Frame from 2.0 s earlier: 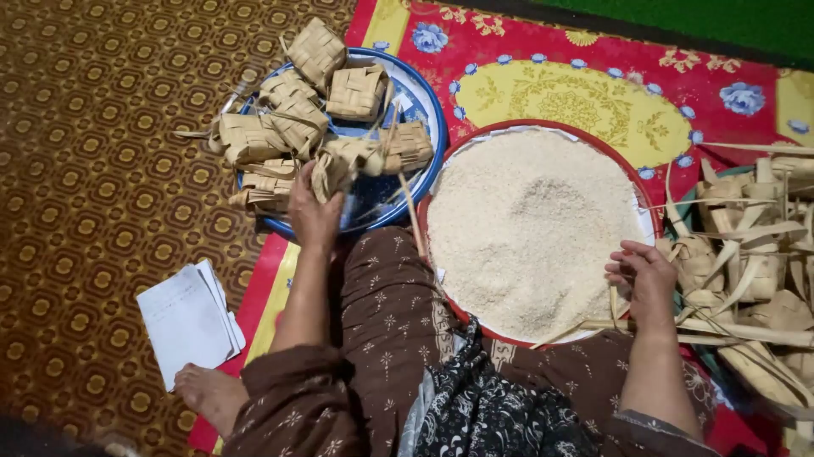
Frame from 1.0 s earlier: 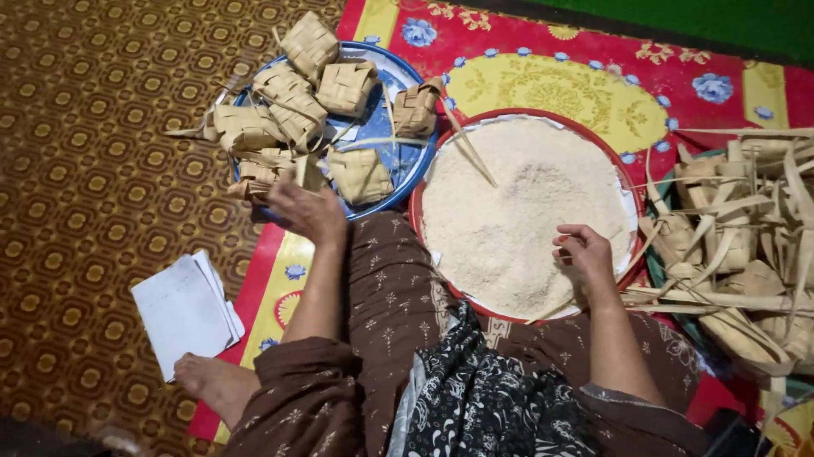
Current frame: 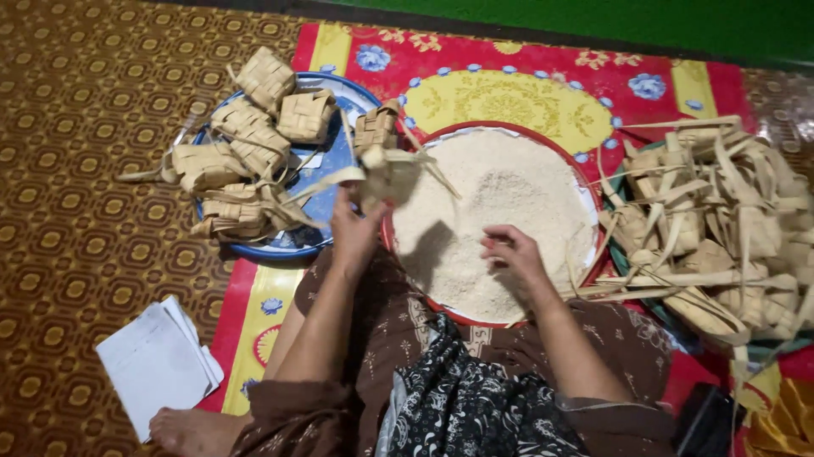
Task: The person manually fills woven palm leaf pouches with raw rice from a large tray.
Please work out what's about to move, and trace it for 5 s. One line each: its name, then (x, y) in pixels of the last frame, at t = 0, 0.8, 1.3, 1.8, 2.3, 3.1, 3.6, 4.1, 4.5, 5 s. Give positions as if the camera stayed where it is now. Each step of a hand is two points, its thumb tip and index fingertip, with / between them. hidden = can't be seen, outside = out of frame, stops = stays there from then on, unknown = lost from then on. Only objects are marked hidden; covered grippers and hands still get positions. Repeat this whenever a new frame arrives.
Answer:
pale woven palm leaf pouch: (384, 176) (519, 257) (486, 256) (469, 251) (474, 260) (472, 262) (457, 258) (407, 223) (386, 215) (384, 219)
left hand: (386, 207)/(362, 189) (391, 200)/(388, 184) (514, 259)/(484, 206) (500, 279)/(457, 216) (491, 299)/(467, 217) (487, 282)/(478, 238) (471, 270)/(455, 220) (425, 226)/(382, 185) (408, 213)/(352, 183) (405, 216)/(347, 191)
right hand: (483, 247)/(486, 228) (536, 246)/(511, 239) (509, 256)/(498, 253) (489, 250)/(484, 237) (480, 248)/(488, 233) (483, 245)/(493, 235) (517, 253)/(513, 248) (411, 320)/(433, 328) (459, 250)/(470, 220) (395, 271)/(398, 254)

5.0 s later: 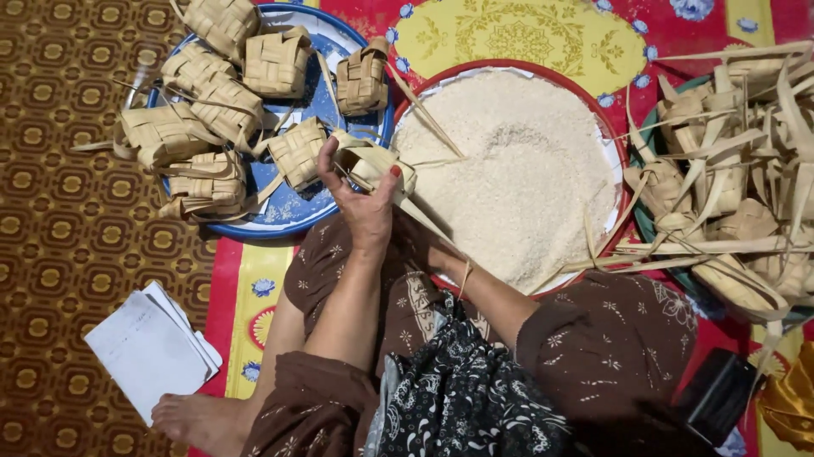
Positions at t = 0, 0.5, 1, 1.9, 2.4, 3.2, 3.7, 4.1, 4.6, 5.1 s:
pale woven palm leaf pouch: (376, 171) (388, 164) (415, 188) (477, 222) (470, 217) stops
left hand: (402, 165)/(330, 137) (413, 161)/(343, 131) (436, 186)/(384, 142) (490, 242)/(482, 189) (489, 239)/(479, 186) (494, 232)/(485, 186) stops
right hand: (396, 223)/(398, 203) (484, 222)/(463, 198) (466, 278)/(453, 249) (502, 212)/(492, 212) (542, 194)/(567, 200) (575, 132)/(552, 137) (563, 151)/(534, 151) (546, 186)/(531, 190) (559, 157)/(533, 155) (570, 154)/(554, 141)

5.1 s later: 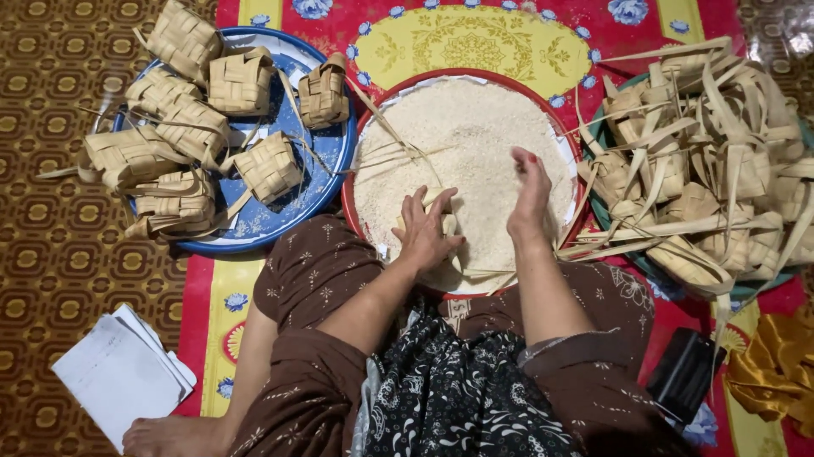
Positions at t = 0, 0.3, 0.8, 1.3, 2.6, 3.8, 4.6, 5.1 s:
right hand: (527, 159)/(512, 148) (511, 186)/(500, 190) (519, 160)/(492, 165) (535, 152)/(510, 144) (524, 154)/(502, 149) (504, 165)/(481, 177) (500, 177)/(482, 182) (508, 162)/(486, 167)

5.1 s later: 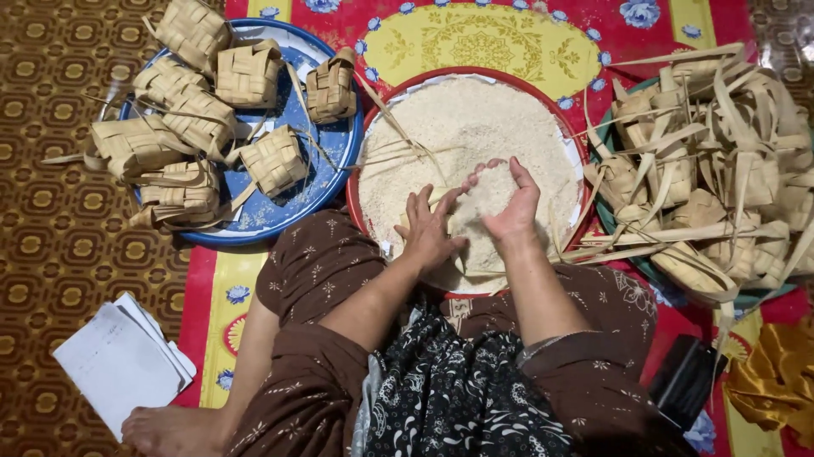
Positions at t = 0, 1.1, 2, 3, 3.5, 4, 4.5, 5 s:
right hand: (516, 158)/(494, 163) (518, 179)/(499, 181) (524, 158)/(503, 152) (512, 161)/(492, 169) (516, 160)/(495, 178) (514, 178)/(498, 184) (512, 161)/(493, 166) (517, 159)/(495, 166)

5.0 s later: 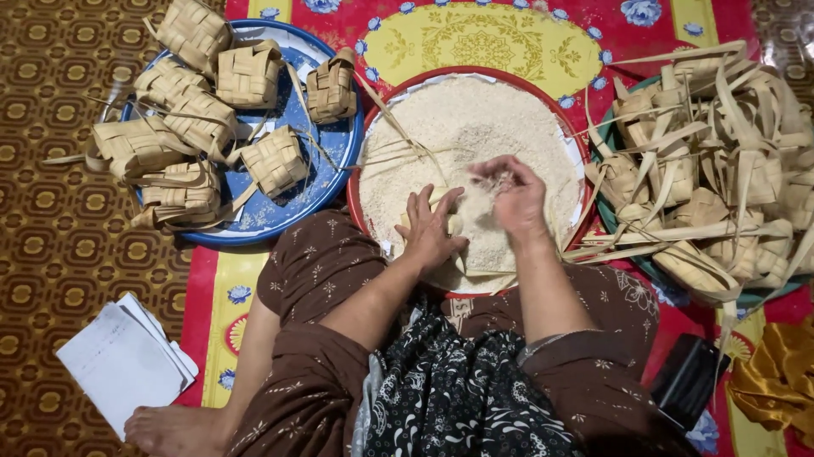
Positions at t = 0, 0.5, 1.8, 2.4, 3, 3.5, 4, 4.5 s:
pale woven palm leaf pouch: (444, 215) (445, 215) (443, 215) (441, 216) (443, 219) (441, 223) (419, 217) (448, 229)
left hand: (465, 241)/(460, 190) (464, 242)/(459, 192) (464, 241)/(459, 191) (464, 241)/(460, 191) (468, 244)/(456, 189) (457, 256)/(453, 193) (438, 242)/(427, 180) (466, 256)/(462, 191)
right hand: (517, 157)/(495, 164) (507, 172)/(493, 176) (501, 170)/(494, 174) (514, 160)/(494, 168) (521, 175)/(522, 168) (475, 210)/(472, 214) (448, 269)/(426, 245) (528, 182)/(524, 168)

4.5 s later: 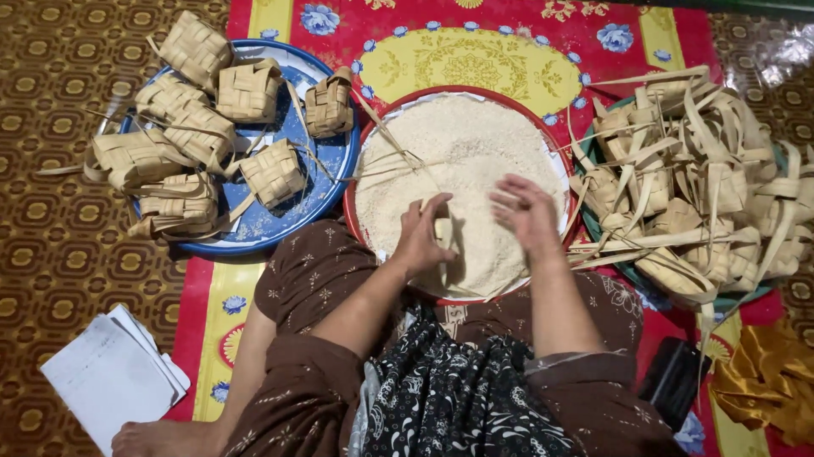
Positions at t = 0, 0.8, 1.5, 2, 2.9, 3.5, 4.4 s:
left hand: (458, 259)/(453, 196) (465, 217)/(461, 210) (464, 251)/(455, 196) stops
right hand: (515, 188)/(511, 175) (501, 184)/(485, 184) (492, 190)/(486, 190) (511, 171)/(493, 172) (481, 188)/(486, 183) (507, 175)/(491, 178) (482, 186)/(475, 184)

